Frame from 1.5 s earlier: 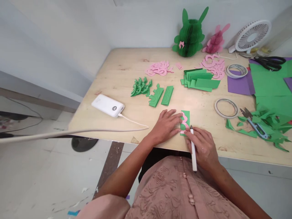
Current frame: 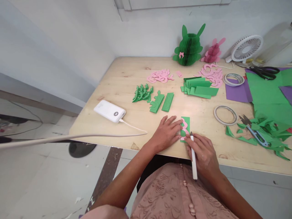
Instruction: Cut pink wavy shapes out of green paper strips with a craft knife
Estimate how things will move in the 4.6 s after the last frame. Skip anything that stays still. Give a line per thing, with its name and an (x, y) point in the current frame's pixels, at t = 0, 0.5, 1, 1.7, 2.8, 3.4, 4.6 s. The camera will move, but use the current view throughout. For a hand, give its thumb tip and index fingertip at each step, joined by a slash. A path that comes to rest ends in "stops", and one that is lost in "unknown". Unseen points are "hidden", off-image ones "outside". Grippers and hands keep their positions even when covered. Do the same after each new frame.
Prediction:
left hand: (181, 136)/(182, 131) (180, 136)/(182, 131) (180, 136)/(182, 130) (180, 136)/(183, 130) (180, 136)/(183, 125) (180, 136)/(181, 130) (181, 136)/(182, 130)

